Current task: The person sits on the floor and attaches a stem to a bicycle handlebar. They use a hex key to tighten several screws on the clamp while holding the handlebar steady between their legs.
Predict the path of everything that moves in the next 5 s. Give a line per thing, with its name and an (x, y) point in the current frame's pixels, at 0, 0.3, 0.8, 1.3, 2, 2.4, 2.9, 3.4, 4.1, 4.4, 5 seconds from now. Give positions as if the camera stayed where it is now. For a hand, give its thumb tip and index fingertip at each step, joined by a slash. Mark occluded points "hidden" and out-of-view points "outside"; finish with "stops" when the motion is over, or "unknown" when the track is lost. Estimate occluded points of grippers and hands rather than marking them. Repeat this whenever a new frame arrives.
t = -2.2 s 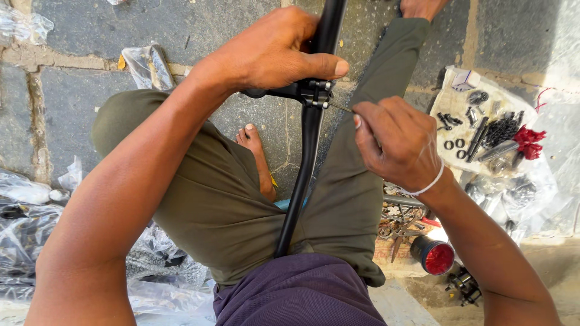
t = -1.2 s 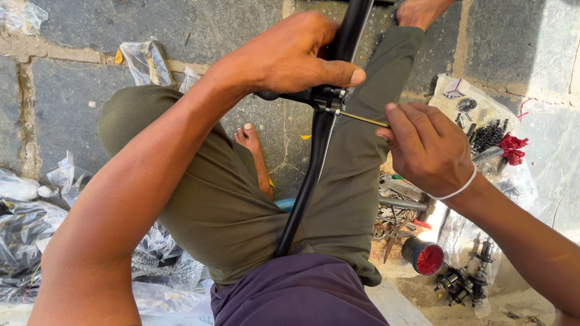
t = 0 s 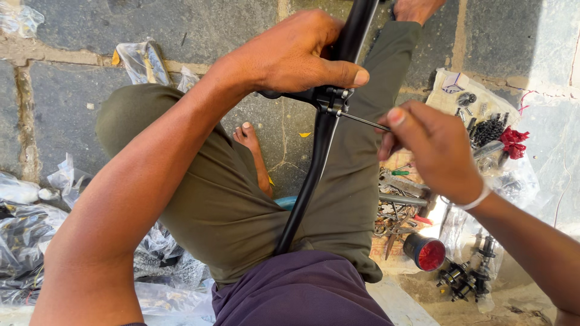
black handlebar with stem: (330, 105) (332, 105) (332, 106) (332, 107) (336, 111) (338, 110) (338, 113) (334, 111) (338, 113) (338, 116) (342, 119)
metal hex key: (368, 122) (374, 121) (372, 122) (372, 123) (379, 132) (374, 128) (383, 114) (380, 110) (386, 111) (387, 118) (391, 117)
left hand: (362, 82)/(325, 67) (364, 82)/(326, 68) (366, 84)/(327, 68) (367, 86)/(327, 70) (371, 92)/(333, 73) (373, 91)/(335, 74) (371, 92)/(338, 72) (369, 89)/(329, 71) (371, 88)/(335, 73) (372, 93)/(338, 75) (379, 99)/(345, 78)
right hand: (387, 123)/(385, 119) (379, 143)/(403, 104) (381, 135)/(401, 112) (387, 141)/(390, 143) (384, 144)/(408, 115) (400, 144)/(387, 163) (401, 129)/(401, 127) (403, 131)/(400, 111) (406, 132)/(404, 123) (385, 148)/(403, 111) (406, 128)/(412, 124)

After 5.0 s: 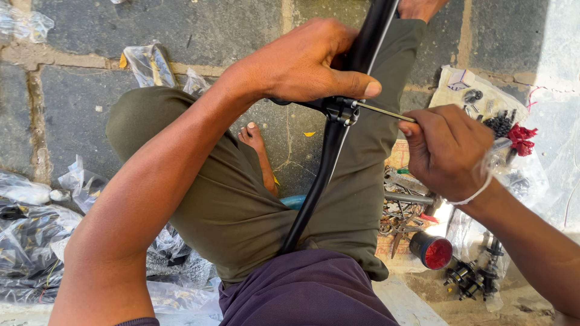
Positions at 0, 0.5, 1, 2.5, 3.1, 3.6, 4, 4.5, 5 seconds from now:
black handlebar with stem: (339, 116) (337, 115) (338, 118) (326, 92) outside (304, 68) (318, 97) (320, 98) (325, 73)
metal hex key: (388, 112) (381, 115) (382, 115) hidden hidden (397, 97) (374, 108) (381, 114) (355, 83)
left hand: (374, 94)/(341, 76) (371, 94)/(338, 76) (373, 96)/(339, 77) (351, 47)/(325, 56) outside (331, 26)/(316, 65) (347, 58)/(329, 90) (347, 50)/(332, 86) (346, 8)/(317, 35)
right hand: (402, 122)/(409, 119) (386, 147)/(405, 111) (396, 124)/(414, 109) (507, 46)/(487, 51) (518, 107)/(521, 102) (421, 91)/(428, 86) (390, 100)/(396, 92) (393, 95)/(387, 73) (363, 86)/(366, 76)

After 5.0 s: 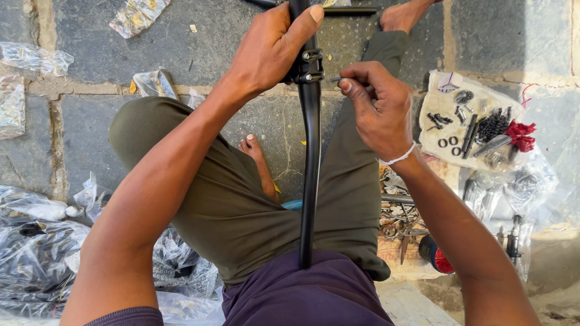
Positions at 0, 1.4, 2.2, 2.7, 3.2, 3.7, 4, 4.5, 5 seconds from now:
black handlebar with stem: (308, 74) (317, 97) (333, 99) stops
metal hex key: (336, 80) (338, 109) (366, 76) (343, 103) (343, 106) (343, 124) (331, 129) (344, 103) (357, 89)
left hand: (315, 15)/(298, 42) (337, 58)/(312, 62) (350, 57)/(326, 63) (345, 56)/(320, 62) (345, 62)/(322, 65) (343, 60)/(319, 66) (347, 62)/(321, 68) (343, 64)/(319, 69) (344, 60)/(315, 68)
right hand: (343, 81)/(345, 73) (329, 124)/(340, 98) (359, 84)/(372, 54) (346, 121)/(363, 93) (353, 95)/(358, 84) (338, 147)/(349, 101) (334, 120)/(349, 105) (359, 102)/(363, 89) (362, 98)/(370, 86)

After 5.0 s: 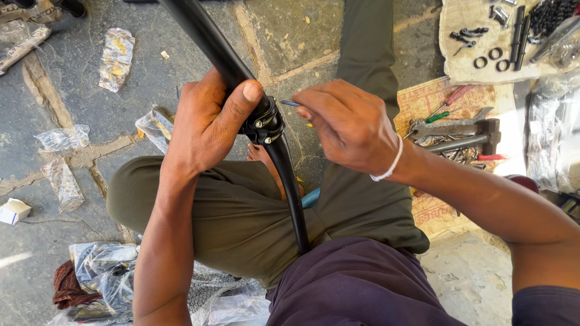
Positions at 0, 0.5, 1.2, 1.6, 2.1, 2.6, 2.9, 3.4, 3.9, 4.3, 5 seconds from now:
black handlebar with stem: (266, 127) (262, 130) (259, 128) (263, 125) (265, 129) (267, 132) (267, 130) (265, 129) (266, 131) (261, 127) (160, 53)
metal hex key: (291, 104) (278, 106) (281, 121) (288, 102) (290, 90) (307, 121) (306, 120) (303, 132) (289, 91) (283, 103) hidden
left hand: (255, 86)/(246, 93) (252, 89)/(245, 94) (248, 86)/(245, 92) (231, 75)/(239, 95) (238, 84)/(242, 99) (245, 88)/(244, 107) (241, 87)/(242, 107) (239, 86)/(247, 100) (242, 85)/(251, 98) (237, 82)/(247, 94) (95, 21)/(145, 29)
right hand: (302, 110)/(302, 97) (300, 110)/(287, 95) (289, 161)/(277, 128) (306, 106)/(300, 78) (275, 51)/(279, 45) (313, 144)/(307, 114) (317, 133)/(301, 97) (307, 145)/(296, 105) (264, 68)/(282, 49) (287, 107)/(293, 79) (387, 65)/(377, 86)

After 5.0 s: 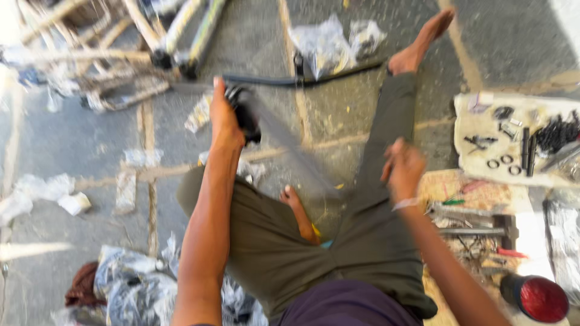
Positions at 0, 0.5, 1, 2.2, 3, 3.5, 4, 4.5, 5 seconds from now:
black handlebar with stem: (243, 101) (236, 102) (252, 101) (242, 89) (228, 83) (255, 126) (277, 150) (281, 153) (290, 157)
metal hex key: hidden hidden (353, 143) (416, 143) (376, 184) (352, 170) (308, 145) (302, 151) (311, 175)
left hand: (215, 76)/(240, 86) (228, 82)/(250, 98) (227, 70)/(247, 92) (215, 79)/(235, 89) (168, 102)/(217, 86) (244, 99)/(248, 111) (275, 129)/(275, 132) (281, 130)/(281, 134) (295, 136)/(280, 140)
right hand: (398, 141)/(390, 156) (356, 176)/(356, 185) (340, 143)/(341, 138) (434, 132)/(427, 135) (379, 170)/(377, 172) (495, 113)/(487, 112) (310, 150)/(310, 142) (304, 157)/(305, 148) (307, 164)/(303, 150)

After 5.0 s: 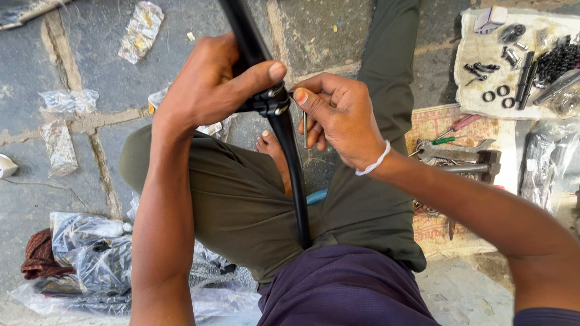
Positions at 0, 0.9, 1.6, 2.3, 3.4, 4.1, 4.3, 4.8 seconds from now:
black handlebar with stem: (274, 101) (281, 112) (298, 108) (304, 113) (285, 119) (277, 118) (279, 118) (274, 119)
metal hex key: (305, 125) (317, 103) (312, 140) (331, 109) (302, 129) (309, 82) (298, 89) (299, 122)
left hand: (281, 70)/(257, 74) (265, 63)/(275, 83) (286, 58)/(292, 76) (299, 66)/(294, 82) (280, 68)/(283, 84) (271, 66)/(282, 78) (274, 67)/(283, 75) (266, 69)/(281, 74)
right hand: (299, 109)/(292, 90) (329, 95)/(323, 89) (304, 149)/(323, 99) (337, 108)/(325, 86) (312, 130)/(311, 122) (313, 114)/(301, 113) (316, 106)/(301, 106) (314, 117)/(300, 111)

